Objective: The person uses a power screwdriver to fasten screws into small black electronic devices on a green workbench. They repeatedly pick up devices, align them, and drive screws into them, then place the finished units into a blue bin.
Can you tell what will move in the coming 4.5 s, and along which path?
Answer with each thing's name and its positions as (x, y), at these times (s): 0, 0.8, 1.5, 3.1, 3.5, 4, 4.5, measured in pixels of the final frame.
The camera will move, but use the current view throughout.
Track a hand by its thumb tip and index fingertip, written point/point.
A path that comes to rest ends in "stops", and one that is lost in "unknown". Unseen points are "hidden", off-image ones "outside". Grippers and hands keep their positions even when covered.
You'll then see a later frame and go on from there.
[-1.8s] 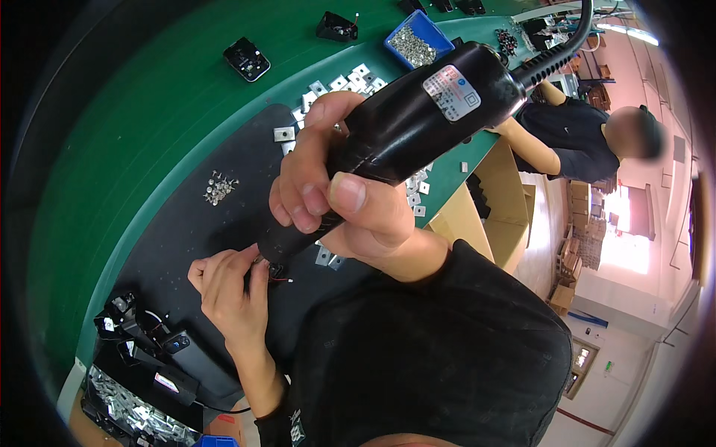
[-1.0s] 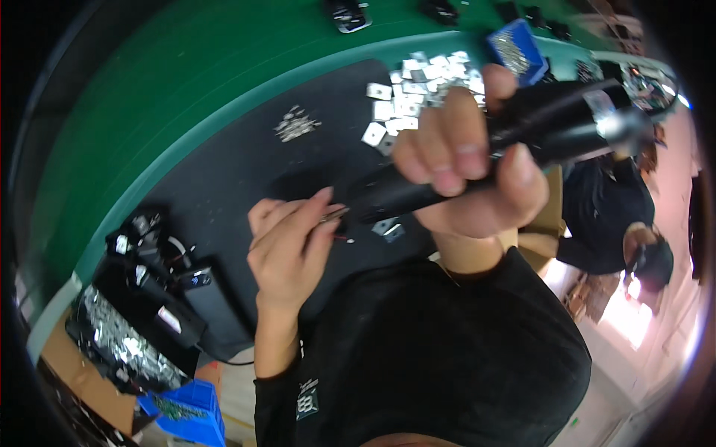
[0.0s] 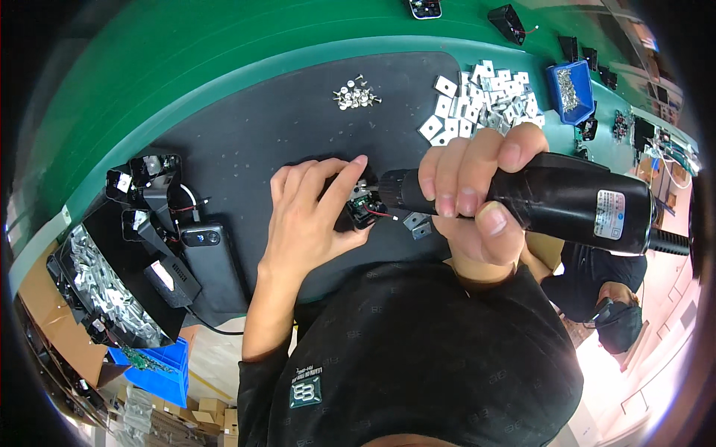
black electric screwdriver: (520, 198) (484, 196) (527, 167) (552, 169) (558, 170) (565, 168) (533, 195)
black device housing: (356, 205) (364, 194) (121, 255) (133, 249) stops
black device housing: (425, 7) (425, 7) (425, 7) (425, 7) (350, 4) (285, 177) hidden
small metal plate with hole: hidden hidden hidden outside outside (284, 164) hidden
left hand: (359, 222)/(361, 161) (379, 220)/(367, 155) (131, 261)/(82, 245) (354, 2)/outside outside (268, 162)/(263, 136) (353, 213)/(333, 180)
right hand: (475, 214)/(512, 151) (472, 225)/(495, 163) (547, 179)/(552, 122) (567, 221)/(558, 142) (568, 223)/(557, 147) (559, 212)/(547, 135) (605, 247)/(592, 164)

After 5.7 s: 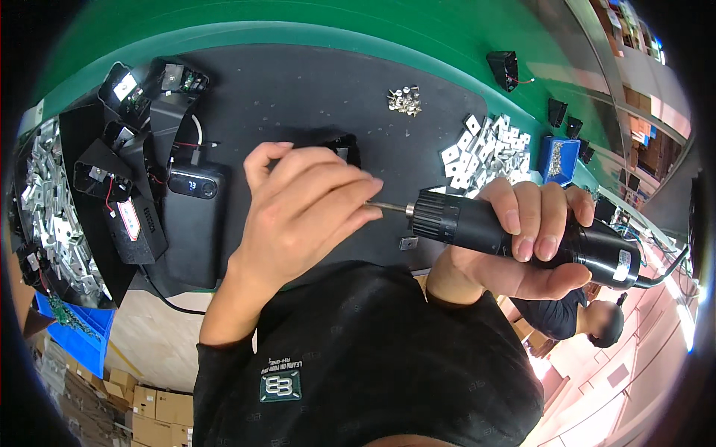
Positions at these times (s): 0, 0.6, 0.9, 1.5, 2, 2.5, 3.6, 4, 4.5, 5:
black electric screwdriver: (524, 235) (499, 210) (487, 218) (493, 217) (485, 208) (475, 234) (550, 236) (556, 225) (544, 185) (553, 187)
black device housing: (339, 154) (343, 175) (343, 173) (343, 172) (344, 172) (341, 171) hidden hidden hidden hidden
small metal plate with hole: hidden hidden hidden hidden hidden hidden (448, 219) (436, 214) (398, 199) (348, 179)
left hand: (364, 217)/(362, 180) (340, 202)/(345, 136) (337, 202)/(348, 135) unknown
right hand: (582, 291)/(590, 221) (506, 239)/(544, 176) (469, 247)/(523, 206) (497, 253)/(549, 191) (489, 246)/(535, 190) (438, 274)/(489, 229) (566, 256)/(583, 220) (563, 227)/(583, 198) (549, 188)/(562, 154) (549, 168)/(569, 156)

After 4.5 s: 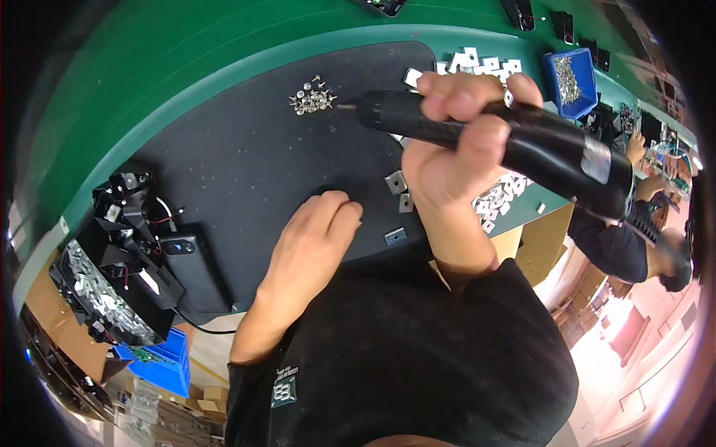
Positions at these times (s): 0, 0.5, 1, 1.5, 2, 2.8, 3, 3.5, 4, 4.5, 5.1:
black electric screwdriver: (498, 140) (517, 138) (570, 185) (572, 171) (539, 175) (480, 254) (467, 252) (450, 227) (403, 220) (403, 211) (355, 228)
black device housing: (380, 6) (380, 6) (380, 6) outside (294, 175) (284, 178) (284, 178) (287, 178) (294, 176) stops
small metal plate with hole: (344, 203) (281, 205) outside outside (293, 168) (280, 175) (280, 175) (282, 172) (293, 164) (299, 164) (302, 161)
left hand: (353, 227)/(355, 213) (280, 211)/(275, 202) (333, 10)/(318, 4) outside (275, 169)/(268, 143) (318, 223)/(300, 210) (319, 224)/(296, 214) (318, 211)/(272, 157) (316, 201)/(280, 139) (311, 201)/(291, 141) (310, 203)/(290, 138)
right hand: (502, 145)/(522, 76) (490, 112)/(540, 75) (561, 215)/(565, 133) (551, 193)/(550, 120) (569, 221)/(571, 135) (567, 336)/(604, 229) (559, 336)/(596, 219) (536, 307)/(544, 211) (442, 297)/(472, 195) (438, 286)/(467, 181) (357, 295)/(372, 220)

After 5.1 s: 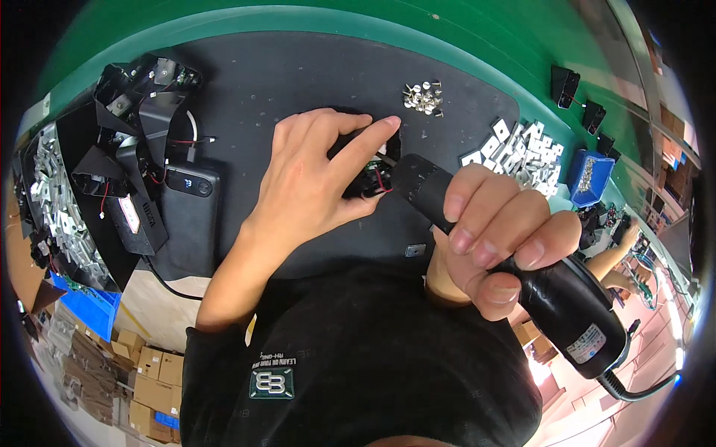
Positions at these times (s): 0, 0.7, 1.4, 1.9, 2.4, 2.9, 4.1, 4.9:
black electric screwdriver: (517, 257) (562, 262) (574, 269) (567, 214) (571, 274) (572, 278) (556, 251) (542, 299)
black device housing: (373, 160) (64, 178) (88, 149) stops
black device housing: (564, 87) (564, 87) (564, 87) (564, 87) (564, 87) (564, 87) (397, 170) (394, 169)
small metal plate with hole: (381, 149) (62, 164) (89, 143) stops
small metal plate with hole: hidden hidden (451, 229) (446, 189) (437, 135) (568, 75) (402, 162) (390, 160)
left hand: (360, 191)/(389, 122) (107, 159)/(40, 143) (399, 233)/(418, 215) (404, 217)/(426, 204) (413, 140)/(417, 127) (552, 70)/(552, 58) (380, 169)/(396, 131) (390, 228)/(393, 217)
right hand: (502, 311)/(533, 257) (588, 306)/(609, 264) (581, 290)/(606, 256) (578, 233)/(597, 174) (568, 327)/(600, 268) (565, 315)/(582, 275) (574, 293)/(587, 239) (572, 364)/(609, 308)

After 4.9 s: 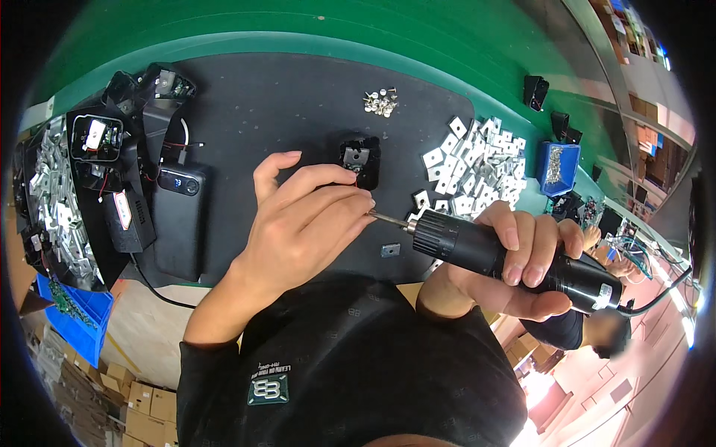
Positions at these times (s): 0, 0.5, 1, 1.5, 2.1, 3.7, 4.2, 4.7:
black electric screwdriver: (515, 259) (515, 247) (511, 227) (496, 215) (477, 224) (506, 221) (505, 216) (523, 226)
black device housing: (359, 160) (359, 160) (359, 170) (358, 171) (354, 170) (25, 249) hidden hidden
left hand: (362, 218)/(362, 204) (361, 225)/(358, 213) (346, 205)/(370, 140) (346, 203)/(372, 143) (351, 199)/(374, 140) unknown
right hand: (564, 319)/(586, 251) (570, 298)/(579, 234) (546, 271)/(566, 211) (508, 250)/(533, 203) (468, 262)/(503, 207) (506, 242)/(517, 194) (499, 232)/(512, 184) (523, 251)/(534, 199)

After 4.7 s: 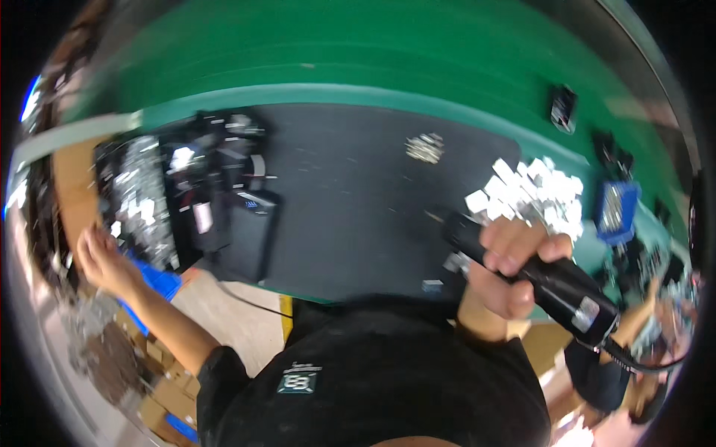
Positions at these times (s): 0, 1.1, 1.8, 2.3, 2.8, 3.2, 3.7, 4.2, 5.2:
black electric screwdriver: (531, 276) (549, 237) (561, 267) (550, 286) (557, 273) (553, 274) (532, 271) (486, 282) (457, 256)
black device housing: (563, 108) (563, 108) (563, 108) (563, 108) (536, 95) (503, 116) (370, 215) (371, 208) (379, 214)
small metal plate with hole: (432, 286) (404, 266) (406, 231) (525, 88) (529, 87) (496, 107) (370, 207) (369, 208) (384, 204)
left hand: (96, 230)/(103, 222) (399, 267)/(401, 261) (395, 233)/(393, 226) (515, 90)/(511, 78) (526, 86)/(524, 71) (486, 100)/(493, 77) (371, 219)/(375, 189) (377, 245)/(374, 227) (380, 240)/(385, 183)
right hand: (525, 302)/(550, 249) (550, 228)/(575, 199) (572, 295)/(595, 247) (519, 301)/(538, 255) (524, 286)/(539, 239) (528, 288)/(547, 244) (557, 312)/(576, 251) (527, 341)/(551, 264) (456, 295)/(501, 230)

